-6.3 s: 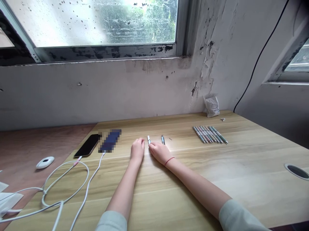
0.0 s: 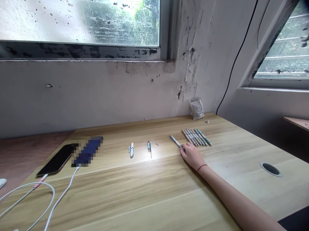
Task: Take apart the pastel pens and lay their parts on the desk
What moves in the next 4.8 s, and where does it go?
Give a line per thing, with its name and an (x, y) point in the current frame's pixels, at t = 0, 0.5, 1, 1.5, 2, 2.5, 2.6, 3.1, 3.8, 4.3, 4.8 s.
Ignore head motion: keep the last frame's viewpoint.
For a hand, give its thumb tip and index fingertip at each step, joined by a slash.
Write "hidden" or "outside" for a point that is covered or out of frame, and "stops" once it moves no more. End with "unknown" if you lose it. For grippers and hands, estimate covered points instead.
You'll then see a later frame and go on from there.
pastel blue pen (barrel): (176, 142) (175, 144) (148, 170) (152, 168) (152, 169) (149, 170) (150, 170) (148, 168) (148, 172) (147, 170) (141, 164)
pale blue pen grip section: hidden hidden hidden hidden hidden hidden (156, 168) (155, 164) (155, 166) (162, 154) (166, 152)
thin ink refill: hidden hidden hidden hidden hidden hidden hidden hidden hidden (153, 163) (145, 157)
right hand: (182, 149)/(182, 150) (183, 149)/(182, 150) (165, 164)/(161, 166) (158, 169)/(160, 174) (157, 171)/(158, 174) (154, 170)/(156, 170) (156, 169)/(157, 171) (158, 167)/(157, 165) (159, 166)/(157, 167) (165, 154)/(164, 149) (168, 149)/(167, 143)

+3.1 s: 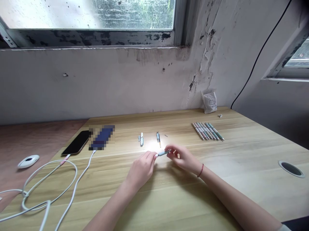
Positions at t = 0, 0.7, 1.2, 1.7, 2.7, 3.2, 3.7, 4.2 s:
pastel blue pen (barrel): (157, 155) (157, 159) (156, 157) (150, 151) hidden hidden hidden hidden
pale blue pen grip section: (163, 153) (163, 154) (171, 143) (175, 142) (152, 148) (153, 138) (154, 137) (155, 136)
thin ink refill: hidden hidden (162, 151) (154, 145) (138, 141) (140, 141) (141, 141) (143, 141)
left hand: (156, 158)/(158, 157) (159, 161)/(161, 160) (158, 158)/(161, 161) (152, 152)/(153, 158) (138, 146)/(141, 149) (139, 146)/(143, 151) (140, 147)/(143, 151) (141, 147)/(145, 152)
right hand: (167, 155)/(165, 153) (168, 155)/(166, 155) (175, 144)/(173, 139) (178, 139)/(176, 134) (154, 156)/(154, 157) (155, 145)/(155, 148) (155, 143)/(155, 145) (155, 142)/(156, 145)

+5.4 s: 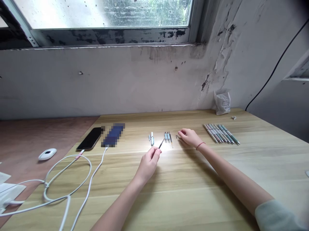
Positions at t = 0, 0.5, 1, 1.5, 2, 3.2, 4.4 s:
pastel blue pen (barrel): hidden (159, 158) (161, 150) hidden hidden hidden hidden
thin ink refill: (161, 144) (168, 147) (180, 133) (173, 139) stops
left hand: (159, 150)/(161, 156) (167, 154)/(169, 159) (168, 150)/(168, 150) (169, 143)/(169, 137) (169, 143)/(169, 138) (175, 145)/(171, 138) (176, 147)/(174, 143)
right hand: (178, 133)/(180, 138) (172, 143)/(168, 143) (177, 131)/(178, 133) (182, 133)/(180, 132) (176, 137)/(174, 138) (175, 130)/(169, 130) (177, 136)/(173, 137)

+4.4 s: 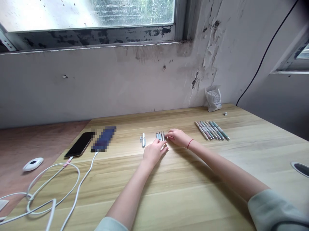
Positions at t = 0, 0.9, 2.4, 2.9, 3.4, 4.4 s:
pastel blue pen (barrel): hidden hidden (160, 151) (138, 141) (127, 144) (135, 149)
left hand: (167, 148)/(166, 144) (161, 143)/(161, 140) (158, 152)/(158, 149) (133, 143)/(129, 139) (125, 146)/(128, 142) (136, 151)/(137, 146)
right hand: (169, 137)/(164, 138) (164, 139)/(163, 140) (166, 154)/(164, 154) (165, 151)/(165, 155) (140, 142)/(140, 144) (140, 135)/(138, 137)

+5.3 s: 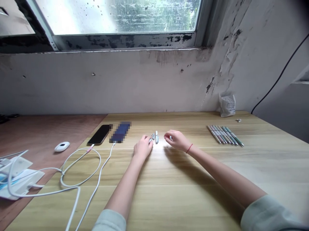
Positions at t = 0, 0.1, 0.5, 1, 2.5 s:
pastel blue pen (barrel): (151, 140) (151, 139) (159, 129) (162, 127) (157, 137)
left hand: (151, 142)/(152, 139) (152, 141)/(153, 139) (163, 129)/(164, 127) (164, 135)/(165, 128) (158, 142)/(158, 136)
right hand: (166, 138)/(165, 140) (168, 139)/(167, 142) (164, 136)/(161, 132) (165, 129)/(164, 127) (162, 136)/(159, 137)

